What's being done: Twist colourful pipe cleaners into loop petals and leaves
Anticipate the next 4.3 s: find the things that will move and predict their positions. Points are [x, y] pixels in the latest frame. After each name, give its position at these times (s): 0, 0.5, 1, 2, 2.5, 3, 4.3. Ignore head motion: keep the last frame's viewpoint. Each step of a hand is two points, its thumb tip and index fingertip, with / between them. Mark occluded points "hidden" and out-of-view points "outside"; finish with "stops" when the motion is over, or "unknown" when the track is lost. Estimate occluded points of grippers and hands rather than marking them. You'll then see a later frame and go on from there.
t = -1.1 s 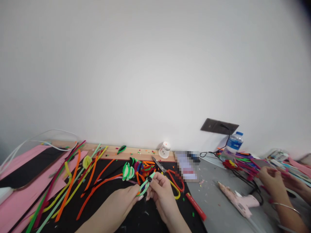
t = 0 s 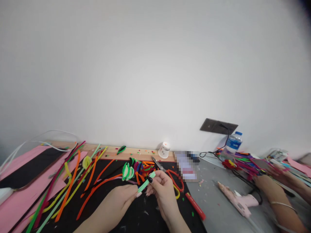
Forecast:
bunch of mint, green and orange pipe cleaners: [146, 184] [146, 184] [148, 183] [145, 182] [145, 183] [142, 180] [142, 196]
left hand: [138, 191]/[134, 204] [140, 188]/[141, 200] [138, 188]/[143, 198] [138, 185]/[135, 199] [139, 185]/[136, 198] [138, 183]/[136, 195] [134, 203]/[128, 207]
right hand: [150, 178]/[151, 178] [152, 176]/[153, 180] [153, 175]/[154, 180] [146, 181]/[149, 185] [147, 180]/[149, 183] [144, 184]/[143, 183] [133, 202]/[136, 210]

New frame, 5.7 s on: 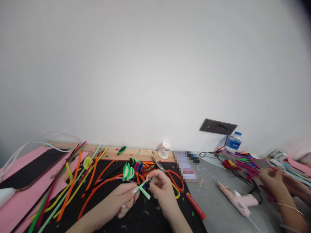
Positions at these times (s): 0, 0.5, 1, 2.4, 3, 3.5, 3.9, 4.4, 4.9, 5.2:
bunch of mint, green and orange pipe cleaners: [143, 188] [141, 192] [143, 194] [139, 181] [136, 179] [135, 180] [136, 180] [137, 180] [135, 181] [135, 183]
left hand: [140, 188]/[135, 199] [140, 191]/[136, 203] [137, 196]/[137, 209] [138, 183]/[142, 181] [136, 184]/[140, 181] [136, 187]/[139, 192] [137, 187]/[140, 183] [138, 185]/[141, 181] [138, 180]/[135, 188] [136, 179]/[132, 191]
right hand: [147, 185]/[149, 180] [142, 191]/[143, 197] [141, 192]/[145, 199] [142, 190]/[140, 193] [145, 186]/[136, 188] [144, 187]/[136, 193] [146, 188]/[137, 188] [145, 186]/[139, 188] [143, 188]/[140, 197] [143, 188]/[138, 198]

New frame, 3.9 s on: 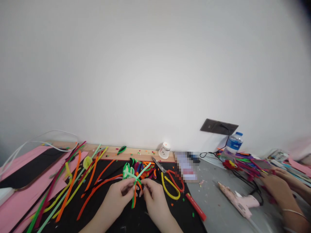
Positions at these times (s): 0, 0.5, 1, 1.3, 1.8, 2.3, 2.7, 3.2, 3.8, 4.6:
bunch of mint, green and orange pipe cleaners: [136, 181] [137, 181] [135, 182] [135, 183] [135, 182] [134, 184] [134, 184] [134, 184] [138, 185] [138, 199]
left hand: [137, 188]/[140, 184] [138, 186]/[141, 181] [138, 181]/[135, 189] [136, 180]/[132, 192] [136, 176]/[137, 182] [137, 182]/[136, 187] [138, 183]/[136, 184] [139, 183]/[136, 188] [134, 185]/[140, 178] [141, 194]/[143, 191]
right hand: [146, 188]/[137, 188] [145, 186]/[139, 189] [143, 188]/[140, 198] [143, 189]/[138, 199] [144, 188]/[138, 195] [142, 187]/[136, 194] [143, 186]/[142, 194] [145, 186]/[145, 194] [146, 181]/[148, 188] [145, 183]/[146, 185]

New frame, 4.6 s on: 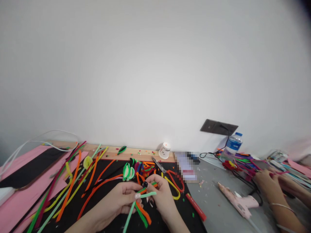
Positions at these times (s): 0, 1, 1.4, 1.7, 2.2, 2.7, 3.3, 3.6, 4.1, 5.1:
bunch of mint, green and orange pipe cleaners: [138, 199] [140, 193] [140, 192] [139, 193] [133, 178] [137, 178] [141, 183] [142, 184] [142, 187] [140, 180]
left hand: [141, 194]/[144, 191] [142, 190]/[135, 196] [142, 190]/[133, 196] [142, 190]/[134, 195] [133, 176]/[128, 185] [137, 180]/[132, 187] [141, 185]/[136, 193] [141, 187]/[134, 197] [140, 189]/[134, 198] [136, 182]/[131, 194]
right hand: [145, 182]/[147, 185] [151, 175]/[151, 185] [152, 177]/[153, 186] [153, 179]/[154, 186] [136, 199]/[137, 200] [149, 184]/[149, 191] [152, 180]/[152, 187] [154, 178]/[154, 186] [153, 177]/[154, 186] [151, 179]/[153, 186]

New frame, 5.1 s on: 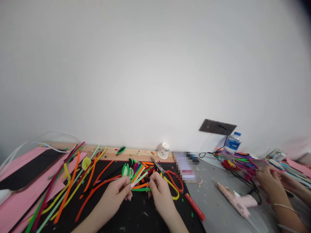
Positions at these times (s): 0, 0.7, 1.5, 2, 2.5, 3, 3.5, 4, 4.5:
bunch of mint, green and orange pipe cleaners: [138, 181] [140, 185] [139, 180] [139, 182] [139, 180] [139, 181] [139, 180] [140, 190] [139, 193]
left hand: [135, 183]/[129, 194] [137, 187]/[131, 197] [135, 183]/[128, 193] [136, 186]/[130, 196] [137, 183]/[130, 194] [137, 185]/[129, 195] [136, 185]/[129, 194] [140, 197]/[134, 209] [144, 197]/[140, 209]
right hand: [150, 179]/[151, 187] [152, 181]/[154, 189] [149, 179]/[151, 190] [150, 181]/[152, 190] [146, 178]/[147, 186] [151, 178]/[152, 186] [151, 174]/[151, 184] [143, 182]/[143, 193] [141, 184]/[145, 197]

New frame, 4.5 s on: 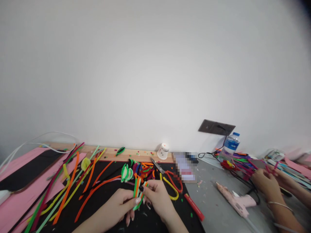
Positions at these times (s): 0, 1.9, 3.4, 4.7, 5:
bunch of mint, green and orange pipe cleaners: [138, 194] [136, 208] [140, 188] [131, 211] [131, 208]
right hand: [140, 185]/[144, 198] [137, 194]/[139, 197] [148, 178]/[150, 183] [136, 195]/[141, 196] [138, 191]/[143, 195]

